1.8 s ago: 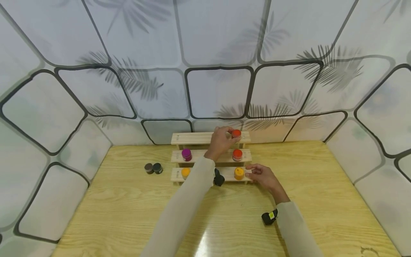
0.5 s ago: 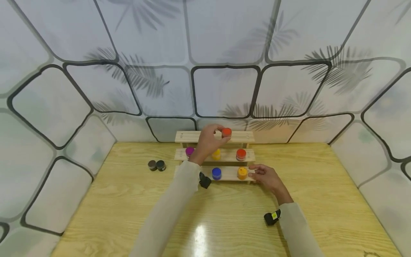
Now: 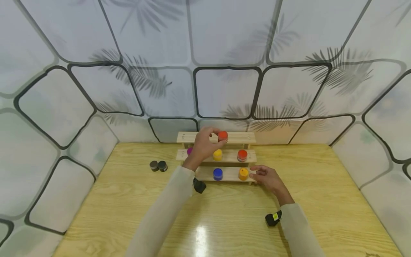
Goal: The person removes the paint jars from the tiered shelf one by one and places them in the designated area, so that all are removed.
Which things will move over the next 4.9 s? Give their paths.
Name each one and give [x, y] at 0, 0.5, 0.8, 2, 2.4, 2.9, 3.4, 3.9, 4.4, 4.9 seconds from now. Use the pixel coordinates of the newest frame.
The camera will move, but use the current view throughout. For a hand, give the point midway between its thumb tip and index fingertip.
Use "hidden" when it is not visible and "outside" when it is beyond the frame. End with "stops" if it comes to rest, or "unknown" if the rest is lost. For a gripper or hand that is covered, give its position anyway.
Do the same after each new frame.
red-lidded paint jar: [223, 136] [211, 138] [205, 139] [176, 142] [166, 144] [156, 147] [147, 154] [143, 158] [142, 161] [144, 164]
left hand: [224, 137] [212, 138] [205, 140] [178, 143] [167, 146] [158, 148] [148, 154] [145, 159] [144, 161] [145, 165]

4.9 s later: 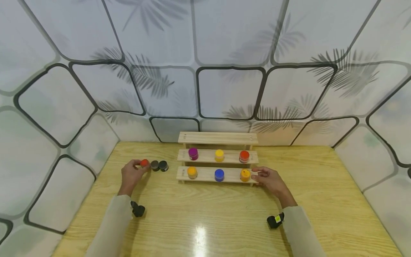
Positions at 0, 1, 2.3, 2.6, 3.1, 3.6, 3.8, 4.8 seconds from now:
left hand: [145, 164] [146, 166] [151, 153] [157, 151] [168, 152] [178, 153] [181, 153] [193, 155]

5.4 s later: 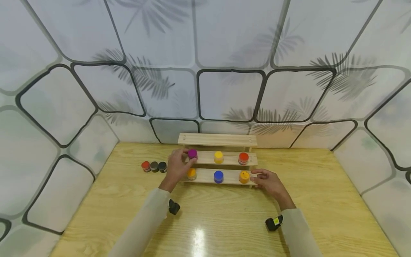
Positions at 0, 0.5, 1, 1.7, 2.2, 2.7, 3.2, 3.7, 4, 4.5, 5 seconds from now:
purple-lidded paint jar: [192, 155] [190, 153] [183, 154] [173, 157] [169, 158] [167, 161] [165, 163] [163, 167] [162, 169] [160, 173] [159, 175]
left hand: [193, 155] [191, 154] [184, 156] [174, 158] [171, 158] [168, 161] [166, 164] [164, 167] [163, 170] [161, 174] [160, 177]

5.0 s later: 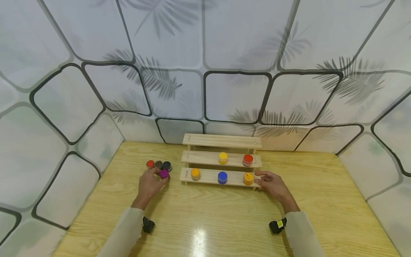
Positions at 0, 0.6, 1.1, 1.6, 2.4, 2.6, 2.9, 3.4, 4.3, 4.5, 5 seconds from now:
left hand: [165, 176] [164, 175] [164, 175] [162, 175] [164, 164] [168, 161] [174, 156] [181, 150] [203, 148] [208, 148] [216, 152]

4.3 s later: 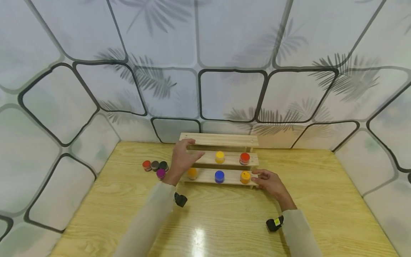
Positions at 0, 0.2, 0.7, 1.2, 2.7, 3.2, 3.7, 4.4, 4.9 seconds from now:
yellow-lidded paint jar: [220, 156] [220, 156] [220, 156] [219, 157] [218, 154] [210, 153] [200, 155] [185, 156] [179, 160]
left hand: [199, 147] [204, 148] [212, 151] [218, 154] [220, 155] [211, 154] [202, 156] [187, 156] [180, 160]

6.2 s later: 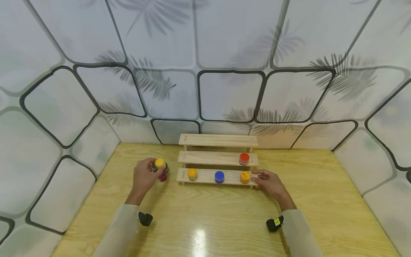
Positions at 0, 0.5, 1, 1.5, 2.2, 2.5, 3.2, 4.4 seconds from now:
yellow-lidded paint jar: [160, 164] [154, 167] [151, 171] [149, 173] [150, 175] stops
left hand: [161, 164] [155, 168] [152, 172] [150, 173] [150, 174] [151, 176] [153, 175] [144, 177]

